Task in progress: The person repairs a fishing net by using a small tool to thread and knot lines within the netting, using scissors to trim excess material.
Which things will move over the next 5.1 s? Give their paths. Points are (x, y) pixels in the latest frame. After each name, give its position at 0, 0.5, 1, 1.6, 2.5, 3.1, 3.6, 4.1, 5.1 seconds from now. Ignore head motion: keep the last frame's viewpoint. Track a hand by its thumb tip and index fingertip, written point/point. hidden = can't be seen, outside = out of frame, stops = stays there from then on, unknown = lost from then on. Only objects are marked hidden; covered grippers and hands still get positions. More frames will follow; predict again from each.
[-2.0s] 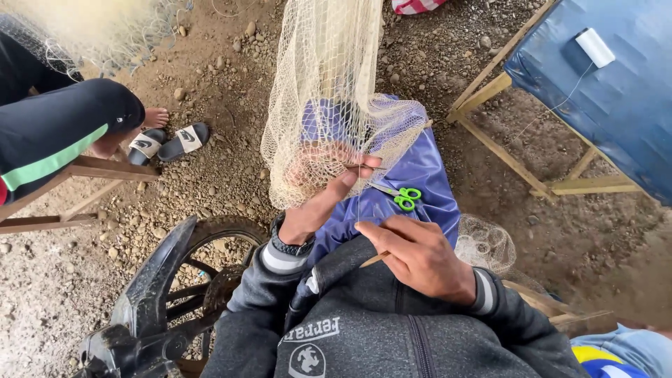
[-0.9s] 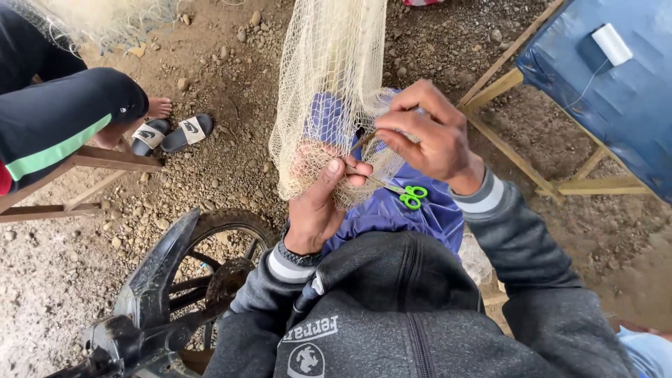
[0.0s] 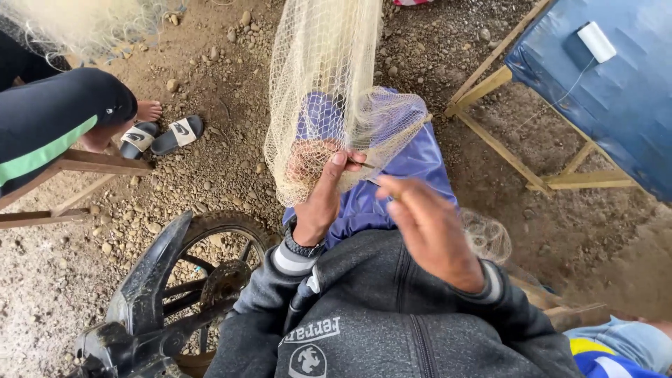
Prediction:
brown netting needle: (362, 214) (361, 254) (360, 229) (356, 285) (365, 145) (365, 149) (364, 152) (356, 150) (357, 274)
thin pale mesh gauge stick: (359, 163) (365, 179) (365, 169) (365, 156) (363, 177) (363, 182) (364, 185) (364, 182) (362, 176)
left hand: (343, 161)/(363, 155) (337, 174)/(356, 174) (345, 155)/(363, 155) (367, 173)/(384, 160) (333, 164)/(351, 167) (335, 165)/(352, 170) (338, 167)/(354, 171) (328, 167)/(352, 169) (338, 162)/(363, 168)
right hand: (395, 202)/(379, 176) (358, 233)/(340, 221) (368, 216)/(354, 200) (348, 301)/(341, 231) (376, 133)/(374, 134) (378, 138)/(374, 138) (375, 145)/(370, 141) (349, 168)/(329, 168) (358, 251)/(345, 244)

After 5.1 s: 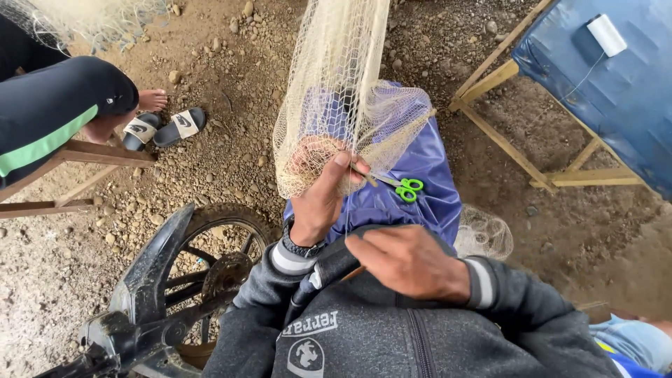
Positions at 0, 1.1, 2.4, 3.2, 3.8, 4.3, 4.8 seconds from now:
cream fishing net: (336, 107) (334, 96) stops
thin pale mesh gauge stick: (363, 173) (369, 130) (366, 123) (366, 126) (368, 125) (359, 136) (359, 140)
left hand: (339, 159)/(364, 165) (340, 138)/(357, 156) (357, 132)/(360, 115) (367, 138)/(383, 136) (352, 113)/(360, 146) (344, 137)/(357, 147) (345, 129)/(359, 144)
right hand: (358, 249)/(346, 242) (398, 129)/(383, 127) (385, 123)/(363, 116) (372, 129)/(374, 142) (376, 121)/(369, 135) (367, 132)/(365, 144) (370, 138)/(372, 143)

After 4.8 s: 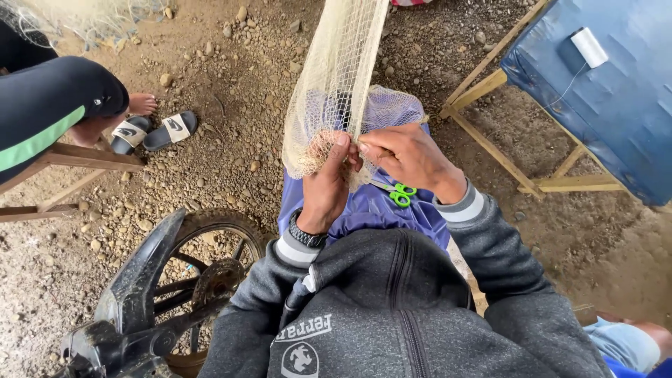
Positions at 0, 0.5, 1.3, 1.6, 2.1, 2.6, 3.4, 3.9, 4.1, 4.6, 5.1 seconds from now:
cream fishing net: (332, 100) (345, 100) (341, 104) (340, 106) (335, 102) (342, 99) (314, 104) (323, 104) stops
brown netting needle: hidden hidden hidden hidden hidden (381, 233) (356, 181) (336, 141) (341, 143) (346, 148) (541, 201)
thin pale mesh gauge stick: (356, 145) (367, 157) (362, 163) (361, 162) (360, 138) (380, 136) (333, 174) (339, 181) (339, 181) (343, 180) (350, 161)
left hand: (342, 134)/(356, 148) (292, 124)/(350, 111) (348, 147)/(364, 162) (359, 171)/(367, 151) (336, 144)/(335, 147) (358, 122)/(367, 132) (302, 162)/(328, 167) (311, 159)/(337, 171) (312, 160)/(338, 172) (321, 164)/(339, 165) (320, 151)/(356, 157)
right hand: (367, 143)/(368, 147) (380, 154)/(373, 164) (380, 169)/(370, 165) (374, 167)/(365, 164) (389, 154)/(386, 123) (364, 214)/(352, 203) (380, 125)/(351, 108) (332, 136)/(327, 137) (338, 140)/(332, 137) (345, 150)/(340, 139) (620, 227)/(639, 195)

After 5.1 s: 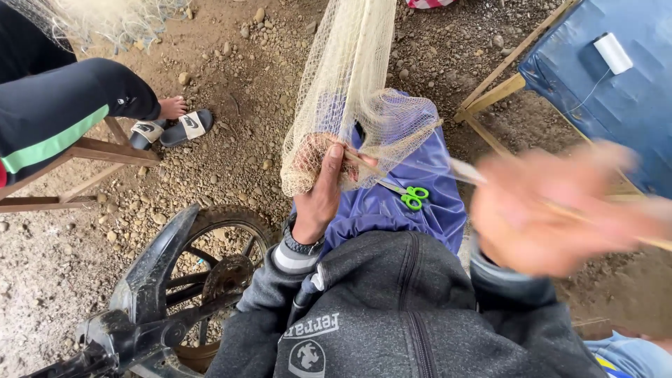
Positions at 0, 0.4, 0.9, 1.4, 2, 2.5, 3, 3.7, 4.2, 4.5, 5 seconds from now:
cream fishing net: (342, 107) (352, 109) (367, 113) (367, 111) (357, 102) (361, 112) (351, 113) (346, 113) stops
brown netting needle: (556, 208) (460, 219) (386, 228) (391, 223) (396, 218) (350, 252) (417, 125) (391, 135) (390, 134) (398, 130) (426, 232)
thin pale mesh gauge stick: (363, 163) (379, 157) (411, 186) (407, 177) (387, 142) (385, 174) (383, 181) (381, 185) (382, 184) (377, 175) (375, 159)
left hand: (334, 152)/(369, 159) (371, 151)/(384, 147) (383, 164)/(410, 173) (390, 160)/(408, 172) (380, 131)/(390, 124) (371, 180)/(379, 166) (353, 163)/(378, 171) (357, 161)/(381, 171) (363, 160)/(386, 169) (365, 171)/(380, 162) (346, 162)/(372, 152)
right hand: (639, 237)/(659, 204) (406, 211)/(402, 182) (393, 208)/(376, 200) (392, 207)/(373, 194) (390, 210)/(375, 191) (367, 251)/(327, 211) (423, 108)/(437, 106) (389, 139)/(373, 138) (389, 139)/(372, 139) (387, 187)/(369, 141) (513, 301)/(483, 296)

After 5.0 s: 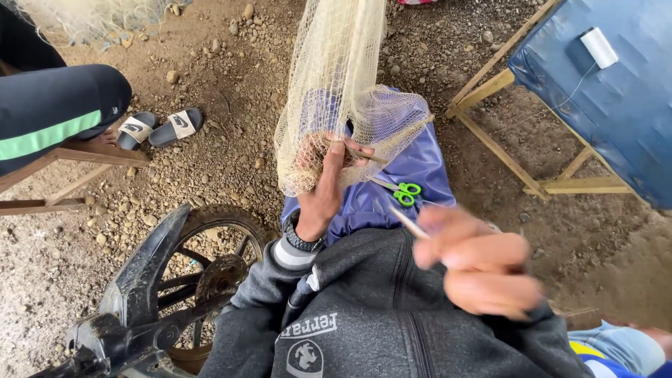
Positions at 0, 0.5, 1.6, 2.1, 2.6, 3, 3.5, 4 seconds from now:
cream fishing net: (334, 110) (342, 113) (345, 111) (344, 97) (342, 93) (340, 119) stops
brown netting needle: (416, 229) (378, 230) hidden hidden hidden (371, 248) (379, 292) (322, 285)
thin pale mesh gauge stick: (365, 156) (372, 166) (380, 164) (377, 132) (370, 129) (381, 188) (376, 180) (375, 188)
left hand: (336, 159)/(362, 149) (344, 159)/(371, 163) (365, 152)/(388, 159) (361, 117)/(376, 128) (354, 122)/(362, 122) (353, 181)/(377, 184) (356, 177)/(380, 173) (358, 182)/(384, 181)
right hand: (502, 296)/(472, 291) (366, 227)/(350, 213) (370, 211)/(355, 199) (379, 182)/(367, 173) (380, 193)/(366, 179) (379, 237)/(356, 225) (375, 312)/(363, 255) (321, 318)/(315, 249)

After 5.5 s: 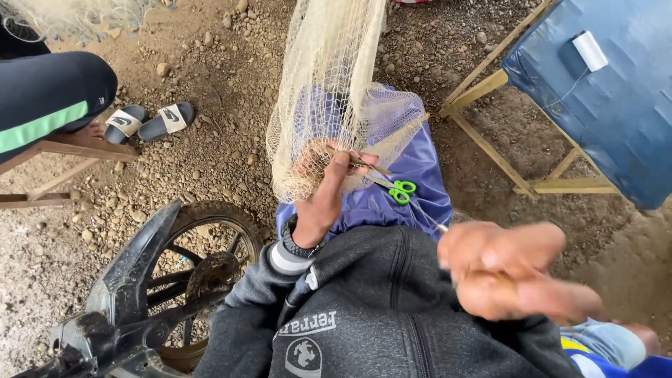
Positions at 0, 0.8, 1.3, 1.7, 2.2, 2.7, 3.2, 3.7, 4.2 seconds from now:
cream fishing net: (330, 110) (334, 107) (336, 108) (349, 107) (343, 105) (332, 107) stops
brown netting needle: (488, 268) (477, 239) (370, 247) (372, 276) (434, 172) (377, 139) (377, 141) (375, 145) hidden
thin pale mesh gauge stick: (365, 164) (372, 163) (373, 175) (382, 175) (381, 168) (376, 175) (376, 180) (375, 182) (382, 187)
left hand: (340, 162)/(372, 161) (342, 163)/(370, 154) (358, 160)/(376, 165) (371, 177)/(395, 188) (358, 156)/(377, 158) (351, 151)/(368, 157) (354, 155)/(368, 159) (353, 161)/(365, 162) (350, 172)/(361, 180)
right hand: (556, 325)/(582, 301) (567, 321)/(553, 310) (377, 232)/(357, 216) (373, 252)/(351, 236) (447, 154)/(453, 160) (387, 133)/(383, 130) (388, 134)/(382, 133) (385, 138)/(381, 133) (366, 165)/(347, 155)

